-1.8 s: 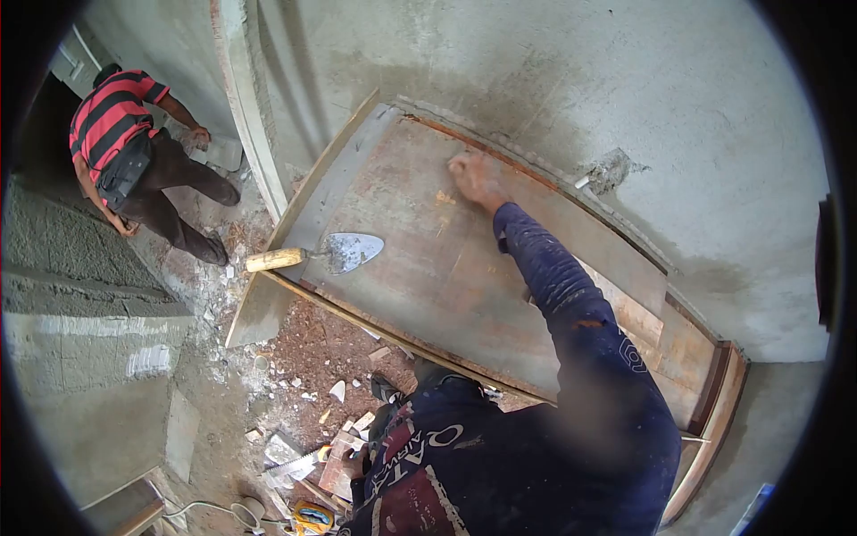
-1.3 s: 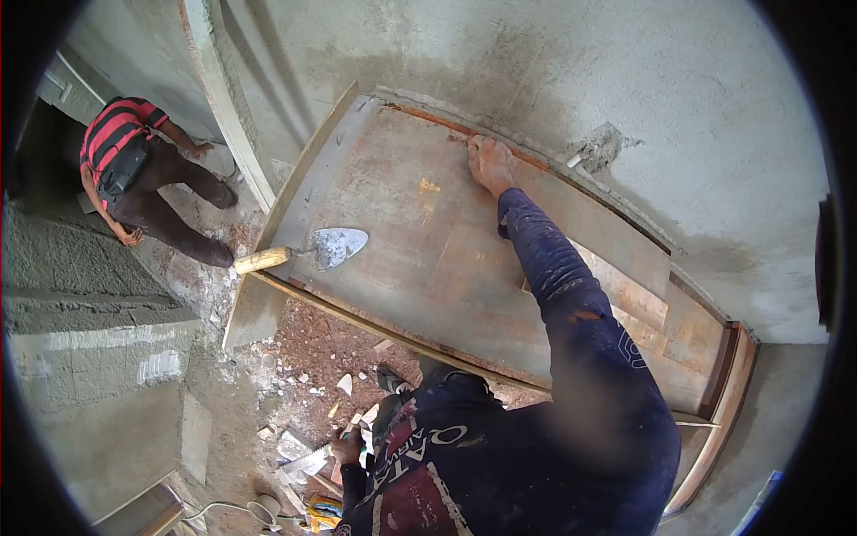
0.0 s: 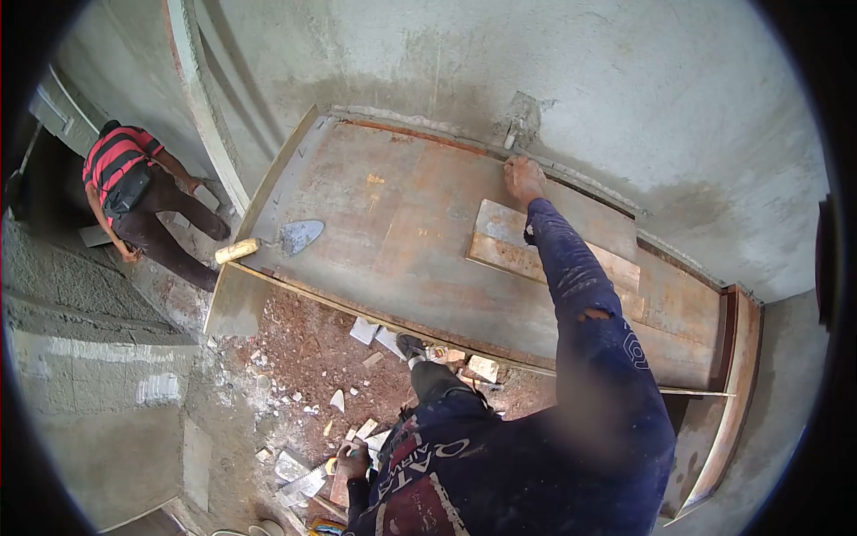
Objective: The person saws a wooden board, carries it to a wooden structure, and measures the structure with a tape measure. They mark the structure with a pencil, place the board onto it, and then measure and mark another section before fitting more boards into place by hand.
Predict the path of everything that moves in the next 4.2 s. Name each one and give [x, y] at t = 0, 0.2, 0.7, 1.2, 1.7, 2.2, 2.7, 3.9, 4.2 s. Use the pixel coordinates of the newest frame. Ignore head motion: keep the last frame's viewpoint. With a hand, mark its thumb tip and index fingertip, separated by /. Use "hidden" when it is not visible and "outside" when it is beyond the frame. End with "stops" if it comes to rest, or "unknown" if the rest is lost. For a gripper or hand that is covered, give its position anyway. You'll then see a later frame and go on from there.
pink and teal tape measure: [348, 452] [360, 473] [366, 477] [371, 482] [401, 473] [465, 478] hidden [539, 476] [563, 489]
left hand: [366, 444]/[349, 448] [376, 465]/[361, 469] [401, 490]/[385, 494] [386, 478]/[369, 479] [415, 468]/[396, 470] [479, 468]/[459, 475] [502, 467]/[479, 470] [548, 465]/[533, 471] [572, 481]/[558, 489]
right hand: [506, 167]/[507, 166] [506, 171]/[510, 170] [544, 195]/[542, 191] [557, 201]/[558, 201] [595, 205]/[595, 204] [609, 234]/[604, 231] [656, 271]/[651, 268] [637, 257]/[634, 251] [631, 265]/[629, 263]

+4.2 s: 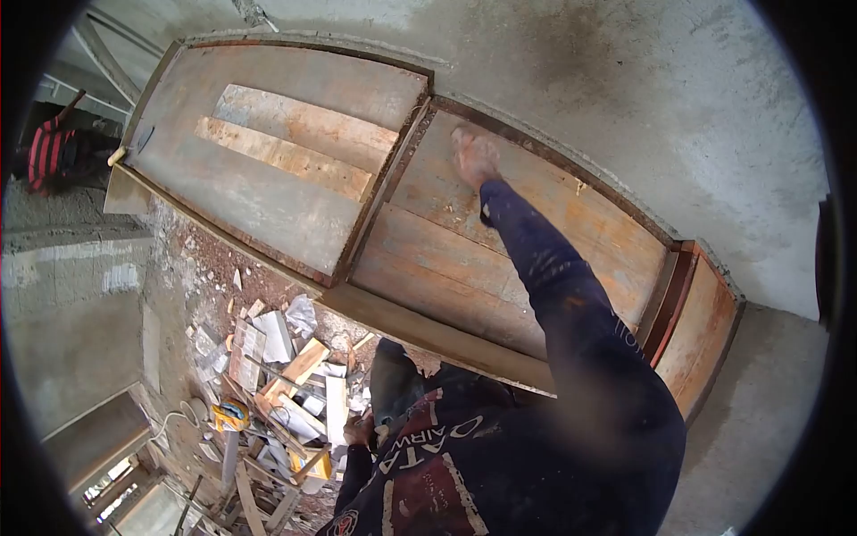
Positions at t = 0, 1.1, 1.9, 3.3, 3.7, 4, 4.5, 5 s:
pink and teal tape measure: [360, 419] [368, 420] [380, 413] [416, 395] [398, 351] [405, 341] hidden hidden
left hand: [371, 414]/[359, 417] [381, 413]/[363, 413] [393, 411]/[377, 409] [433, 394]/[410, 388] [409, 340]/[402, 339] [414, 342]/[411, 335] [417, 377]/[407, 373] [423, 384]/[412, 379]
right hand: [454, 146]/[458, 145] [503, 242]/[508, 240] [554, 287]/[564, 280] [613, 333]/[618, 328] [640, 366]/[636, 361] [659, 367]/[655, 361] [721, 330]/[716, 331] [701, 303]/[697, 303]

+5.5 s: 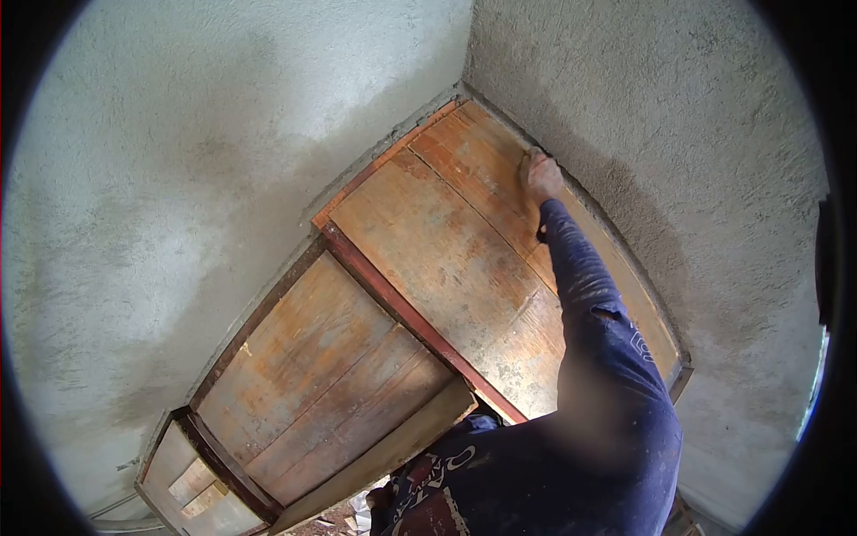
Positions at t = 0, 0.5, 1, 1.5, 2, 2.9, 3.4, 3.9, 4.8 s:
pink and teal tape measure: hidden hidden hidden [383, 504] [381, 519] [412, 510] [432, 503] [426, 500] outside
left hand: [391, 480]/[385, 482] [386, 476]/[379, 477] [383, 469]/[376, 470] [383, 488]/[376, 494] [388, 503]/[376, 496] [448, 501]/[435, 499] [444, 493]/[421, 486] [437, 490]/[420, 483] outside
right hand: [519, 158]/[525, 162] [527, 211]/[531, 214] [502, 309]/[506, 313] [540, 341]/[538, 338] [614, 306]/[613, 306] [614, 399]/[610, 394] [607, 443]/[604, 439] [618, 461]/[607, 462] outside

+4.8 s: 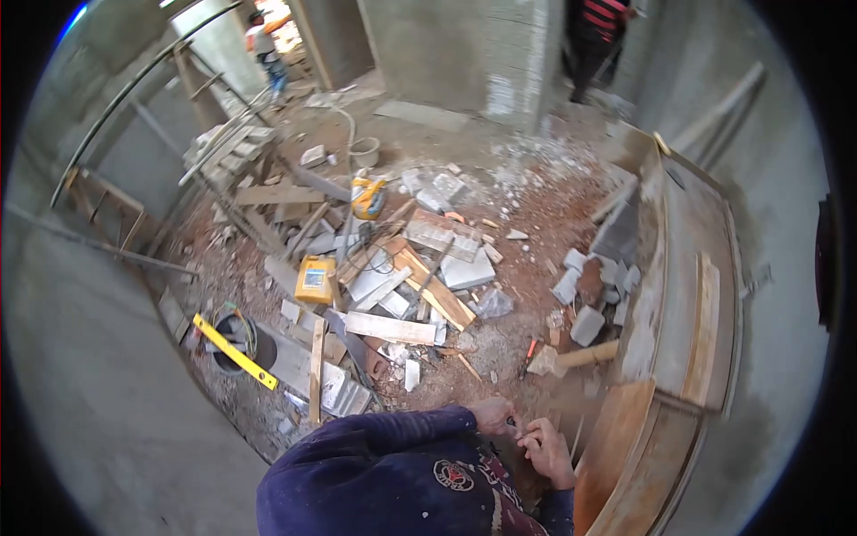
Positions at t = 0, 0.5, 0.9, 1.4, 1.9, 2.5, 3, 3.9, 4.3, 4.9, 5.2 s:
pink and teal tape measure: [514, 427] [506, 415] [461, 401] [425, 381] [451, 345] [480, 358] [487, 366] stops
short pencil: hidden hidden [476, 399] hidden hidden [464, 355] [468, 355] [475, 366] [472, 362] [468, 355] [466, 352]
left hand: [513, 436]/[516, 433] [515, 417]/[511, 416] [473, 401]/[473, 399] [427, 369]/[433, 372] [433, 338]/[444, 337] [453, 341]/[455, 349] [467, 360]/[466, 361] [472, 366]/[470, 360] [473, 359]/[473, 354] [478, 362]/[475, 363] [465, 353]/[461, 353]
right hand: [529, 440]/[531, 431] [536, 412]/[530, 405] [495, 393]/[485, 389] [452, 366]/[450, 363] [440, 363]/[452, 330] [474, 349]/[472, 335] [477, 374]/[472, 348] [486, 360]/[486, 364] [486, 359]/[485, 362] [485, 363]/[486, 366] [491, 367]/[491, 368]

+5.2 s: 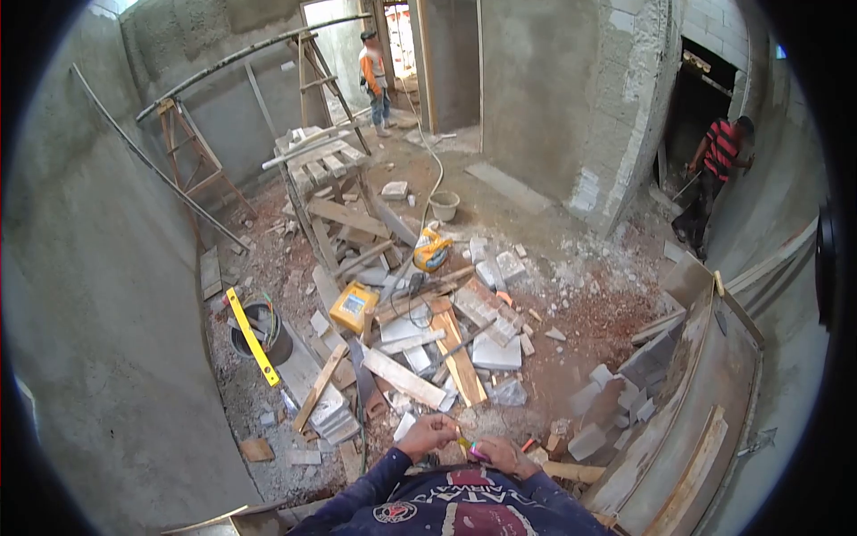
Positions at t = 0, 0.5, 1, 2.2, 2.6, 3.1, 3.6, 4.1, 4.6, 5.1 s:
pink and teal tape measure: [478, 453] [475, 453] [475, 450] [386, 482] [370, 490] [353, 481] [364, 468] [364, 476] stops
left hand: [458, 433]/[454, 432] [463, 437]/[460, 434] [473, 442]/[476, 444] [380, 473]/[390, 467] [382, 498]/[374, 474] [373, 496]/[367, 464] [381, 483]/[380, 451] [376, 491]/[375, 455] [367, 489]/[363, 457] [371, 487]/[373, 468]
right hand: [476, 453]/[476, 454] [474, 448]/[472, 448] [479, 434]/[479, 435] [388, 466]/[395, 471] [370, 482]/[378, 488] [396, 458]/[399, 463] [420, 470]/[429, 473] [384, 473]/[390, 477] [378, 482]/[390, 482] [379, 492]/[393, 487]

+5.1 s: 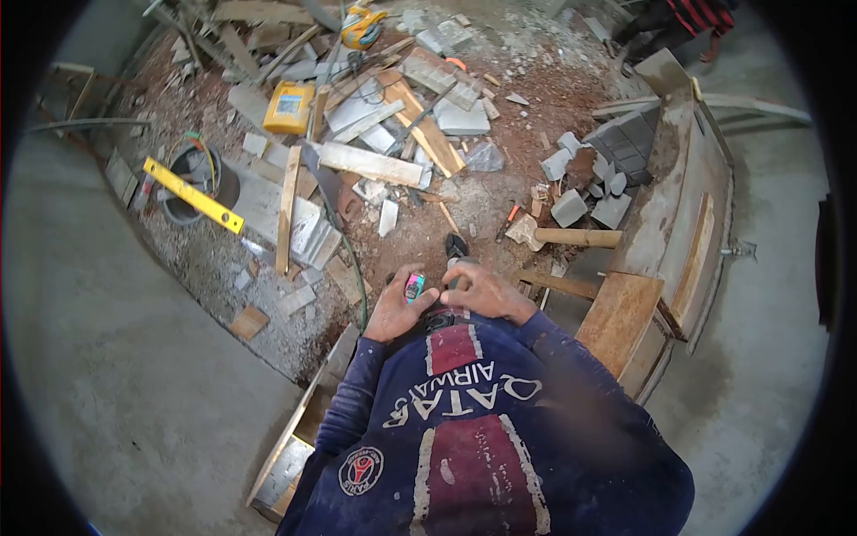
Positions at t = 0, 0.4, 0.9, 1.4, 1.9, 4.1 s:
pink and teal tape measure: [415, 285] [443, 277] [481, 289] [489, 274] hidden [465, 261]
left hand: [435, 293]/[419, 267] [439, 271]/[447, 264] [480, 279]/[471, 281] [490, 506]/[482, 423] outside/[436, 500] [493, 396]/[444, 416]
right hand: [446, 295]/[451, 282] [433, 293]/[445, 272] [472, 288]/[475, 281] [487, 284]/[493, 277] [493, 277]/[502, 268] [457, 266]/[473, 251]

